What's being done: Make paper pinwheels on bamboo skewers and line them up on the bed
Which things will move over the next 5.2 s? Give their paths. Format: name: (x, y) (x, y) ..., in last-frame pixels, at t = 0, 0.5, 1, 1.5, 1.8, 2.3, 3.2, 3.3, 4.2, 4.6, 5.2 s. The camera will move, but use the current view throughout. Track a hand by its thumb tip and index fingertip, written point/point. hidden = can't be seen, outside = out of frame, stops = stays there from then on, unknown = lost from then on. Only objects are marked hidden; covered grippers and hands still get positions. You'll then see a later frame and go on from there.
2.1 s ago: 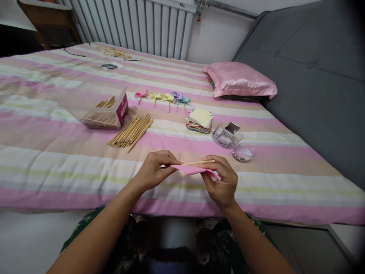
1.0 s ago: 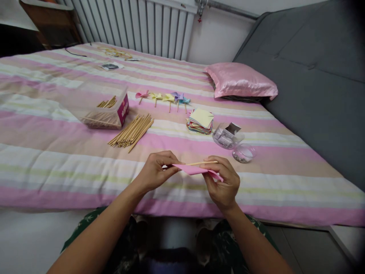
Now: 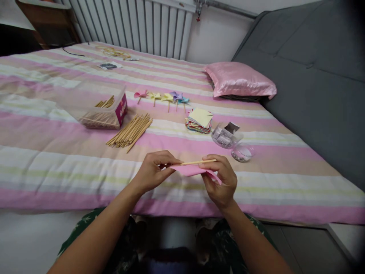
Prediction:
pink paper pinwheel on a bamboo skewer: (193, 168) (195, 165) (193, 166) (192, 167) (191, 168) (191, 168) (193, 169) (193, 169) (198, 154) (195, 150) (198, 154)
left hand: (179, 166)/(184, 164) (181, 165)/(184, 164) (179, 165)/(184, 162) (179, 167)/(184, 163) (179, 168)/(184, 164) (179, 168)/(184, 164) (181, 169)/(187, 166) (181, 169)/(187, 166) (187, 167)/(186, 167) (184, 164)/(185, 163) (184, 163)/(185, 162)
right hand: (202, 168)/(202, 167) (200, 166)/(204, 157) (202, 167)/(203, 159) (204, 167)/(203, 162) (204, 168)/(203, 163) (205, 168)/(203, 163) (206, 169)/(205, 165) (205, 168)/(205, 165) (217, 152)/(216, 150) (206, 158)/(206, 157) (209, 159)/(209, 151)

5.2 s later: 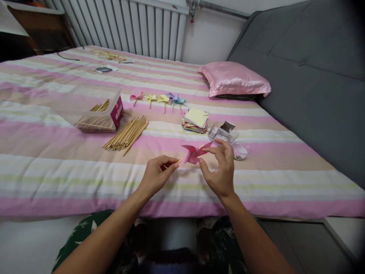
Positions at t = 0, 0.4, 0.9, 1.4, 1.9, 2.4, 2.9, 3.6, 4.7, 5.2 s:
pink paper pinwheel on a bamboo skewer: (193, 155) (194, 155) (195, 158) (196, 158) (188, 146) (186, 144) (199, 146) (197, 139) (175, 151) (175, 150)
left hand: (180, 164)/(181, 163) (181, 166)/(183, 164) (180, 166)/(183, 165) (181, 168)/(184, 168) (177, 165)/(179, 165) (176, 167)/(178, 165) (189, 174)/(191, 174) (185, 169)/(183, 169) (175, 160)/(174, 146) (175, 159)/(174, 151)
right hand: (204, 159)/(204, 151) (201, 160)/(201, 155) (204, 160)/(202, 161) (207, 159)/(202, 165) (218, 158)/(224, 146) (182, 166)/(179, 162) (191, 161)/(189, 163) (189, 161)/(185, 164) (178, 172)/(176, 179) (178, 172)/(175, 177)

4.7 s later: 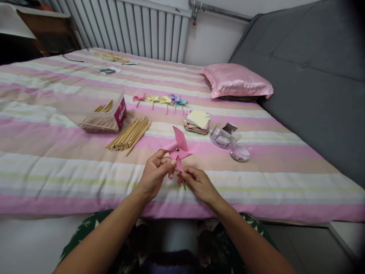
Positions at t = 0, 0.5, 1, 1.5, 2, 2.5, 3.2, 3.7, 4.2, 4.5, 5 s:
pink paper pinwheel on a bamboo skewer: (178, 151) (178, 151) (181, 148) (186, 146) (185, 147) (189, 146) (187, 144) (181, 146) (183, 144) (205, 138) (202, 139)
left hand: (178, 161)/(177, 146) (177, 160)/(177, 151) (177, 160)/(170, 149) (186, 171)/(180, 155) (197, 179)/(179, 153) (192, 177)/(183, 154) (177, 175)/(181, 158) (178, 172)/(180, 159) (179, 172)/(180, 157) (183, 168)/(180, 166) (189, 175)/(193, 176)
right hand: (181, 172)/(178, 179) (180, 173)/(178, 178) (181, 170)/(179, 175) (183, 170)/(180, 172) (181, 173)/(178, 176) (183, 171)/(180, 175) (189, 166)/(185, 166) (191, 166)/(188, 163) (191, 165)/(188, 163) (193, 162)/(189, 161) (190, 163)/(187, 162)

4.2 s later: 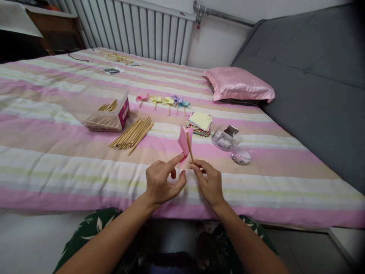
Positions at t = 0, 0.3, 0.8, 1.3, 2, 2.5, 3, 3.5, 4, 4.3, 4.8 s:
pink paper pinwheel on a bamboo skewer: (186, 145) (208, 139) (205, 141) (201, 141) (206, 147) (212, 157) (212, 157) (211, 157) (211, 157) (211, 152) (206, 147)
left hand: (182, 172)/(184, 157) (186, 168)/(183, 167) (191, 175)/(195, 177) (187, 173)/(189, 174) (185, 174)/(188, 177) (186, 176)/(189, 179) (186, 177)/(189, 182) (186, 177)/(187, 185) (185, 177)/(186, 185) (186, 177)/(187, 184) (185, 174)/(188, 180)
right hand: (194, 166)/(190, 163) (196, 162)/(191, 162) (193, 164)/(189, 162) (213, 161)/(222, 143) (223, 158)/(222, 156) (219, 157)/(219, 150) (216, 156)/(216, 149) (214, 156)/(215, 151) (214, 156)/(215, 151) (217, 154)/(218, 147) (222, 153)/(216, 150)

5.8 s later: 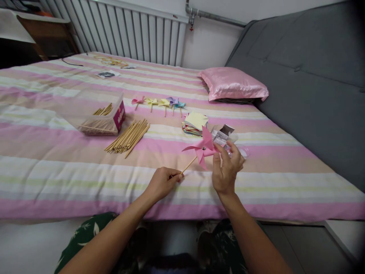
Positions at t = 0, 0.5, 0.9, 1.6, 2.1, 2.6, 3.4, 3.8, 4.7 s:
pink paper pinwheel on a bamboo skewer: (202, 149) (199, 146) (202, 149) (209, 157) (210, 156) (191, 137) (189, 136) (191, 137) (198, 139)
left hand: (181, 176)/(185, 181) (181, 175)/(184, 181) (181, 176)/(184, 182) (183, 179)/(185, 186) (184, 179)/(187, 182) (181, 171)/(182, 171) (183, 173)/(184, 170) (185, 174)/(186, 171) (184, 176)/(187, 178)
right hand: (217, 154)/(215, 144) (207, 159)/(202, 152) (211, 155)/(210, 151) (209, 155)/(210, 157) (210, 154)/(211, 156) (212, 152)/(207, 151) (185, 169)/(182, 166) stops

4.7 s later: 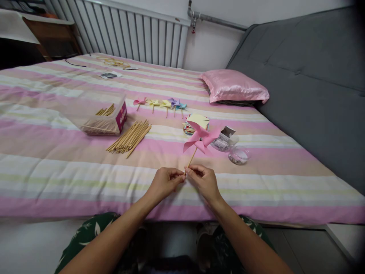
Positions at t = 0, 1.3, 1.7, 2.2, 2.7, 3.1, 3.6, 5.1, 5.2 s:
pink paper pinwheel on a bamboo skewer: (200, 140) (195, 137) (195, 139) (195, 139) (195, 139) (189, 137) (182, 130) hidden (161, 100)
left hand: (186, 177)/(188, 179) (185, 177)/(185, 179) (185, 177)/(184, 179) (185, 178)/(185, 180) (185, 178)/(184, 179) (180, 175)/(181, 177) (166, 163)/(167, 165) unknown
right hand: (187, 169)/(185, 169) (186, 170)/(183, 170) (186, 169)/(184, 169) (185, 169)/(184, 170) (185, 169)/(184, 169) (188, 167)/(186, 166) (195, 162)/(194, 158) (188, 157)/(187, 154) (187, 157)/(187, 154)

